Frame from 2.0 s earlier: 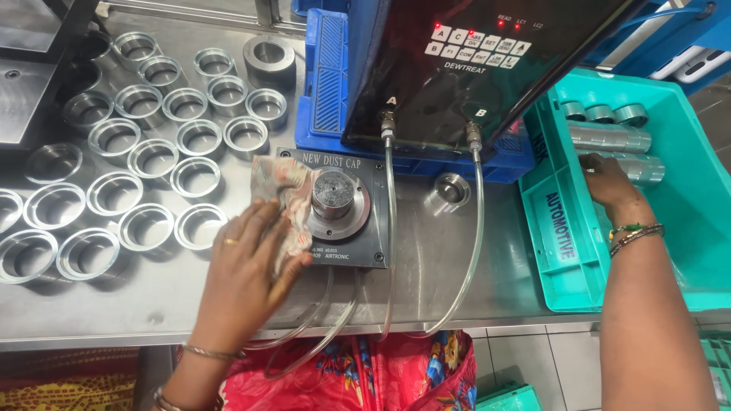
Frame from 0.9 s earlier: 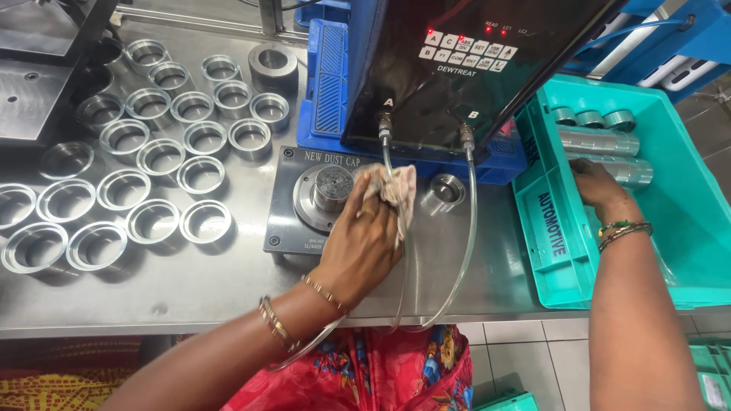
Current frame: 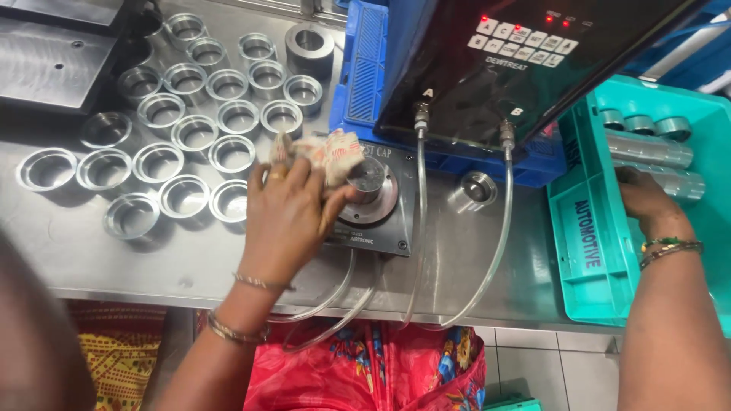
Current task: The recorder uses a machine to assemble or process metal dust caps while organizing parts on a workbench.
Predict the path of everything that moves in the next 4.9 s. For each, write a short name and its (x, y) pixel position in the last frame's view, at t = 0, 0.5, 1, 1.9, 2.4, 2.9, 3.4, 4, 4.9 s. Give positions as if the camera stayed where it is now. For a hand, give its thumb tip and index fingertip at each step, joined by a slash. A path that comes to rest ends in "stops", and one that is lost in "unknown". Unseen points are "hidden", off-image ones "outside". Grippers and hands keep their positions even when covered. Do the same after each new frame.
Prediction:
stained wiping cloth: (323, 155) (340, 219) (286, 157) (373, 140) (316, 62) (316, 72) (309, 57) stops
silver metal dust cap: hidden hidden hidden hidden hidden (589, 180) (483, 111) (290, 141) (316, 147)
left hand: (353, 188)/(320, 189) (343, 253)/(343, 241) (312, 181)/(315, 150) (381, 140)/(353, 162) (308, 41)/(291, 55) (326, 77)/(322, 84) (245, 117)/(293, 136) (233, 90)/(293, 105) (346, 204)/(334, 140)
right hand: (595, 179)/(602, 175) (604, 182)/(606, 176) (599, 193)/(605, 185) (593, 157)/(617, 166) (586, 160)/(590, 171) (599, 165)/(597, 170) (497, 127)/(499, 104) (290, 183)/(300, 142) (576, 154)/(586, 170)

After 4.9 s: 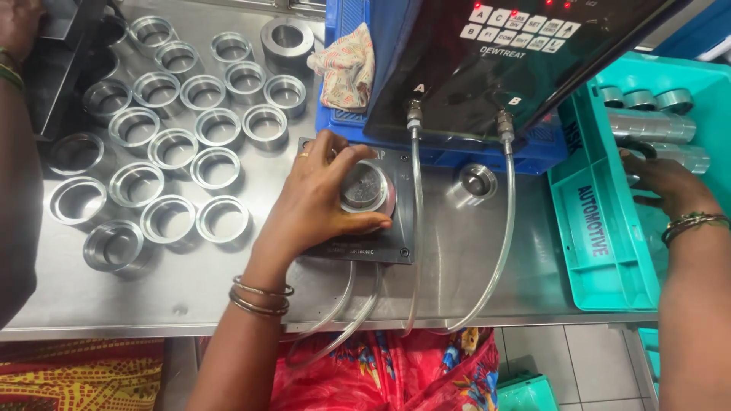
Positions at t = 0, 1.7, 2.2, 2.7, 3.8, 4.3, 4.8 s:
silver metal dust cap: (362, 186) (194, 240) (173, 219) stops
silver metal dust cap: hidden hidden (340, 217) (367, 216) (225, 199) (256, 176) (256, 176)
silver metal dust cap: hidden hidden hidden (600, 202) hidden (380, 186) (406, 163)
silver metal dust cap: hidden hidden hidden hidden hidden (646, 188) (573, 156)
left hand: (382, 228)/(369, 159) (236, 246)/(202, 209) (393, 240)/(357, 185) (391, 235)/(375, 180) (263, 209)/(227, 185) (376, 225)/(353, 158) (417, 205)/(404, 140)

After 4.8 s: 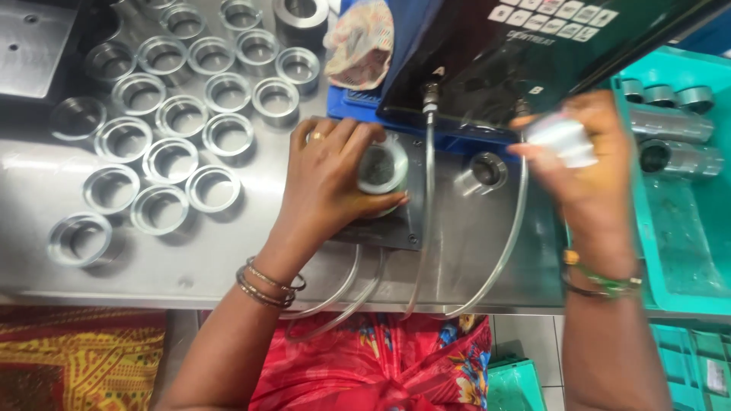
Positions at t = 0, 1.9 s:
silver metal dust cap: (380, 166) (139, 191)
silver metal dust cap: (561, 140) (365, 174)
left hand: (402, 202)/(381, 137) (389, 201)/(365, 134)
right hand: (527, 146)/(560, 126) (642, 137)/(647, 125)

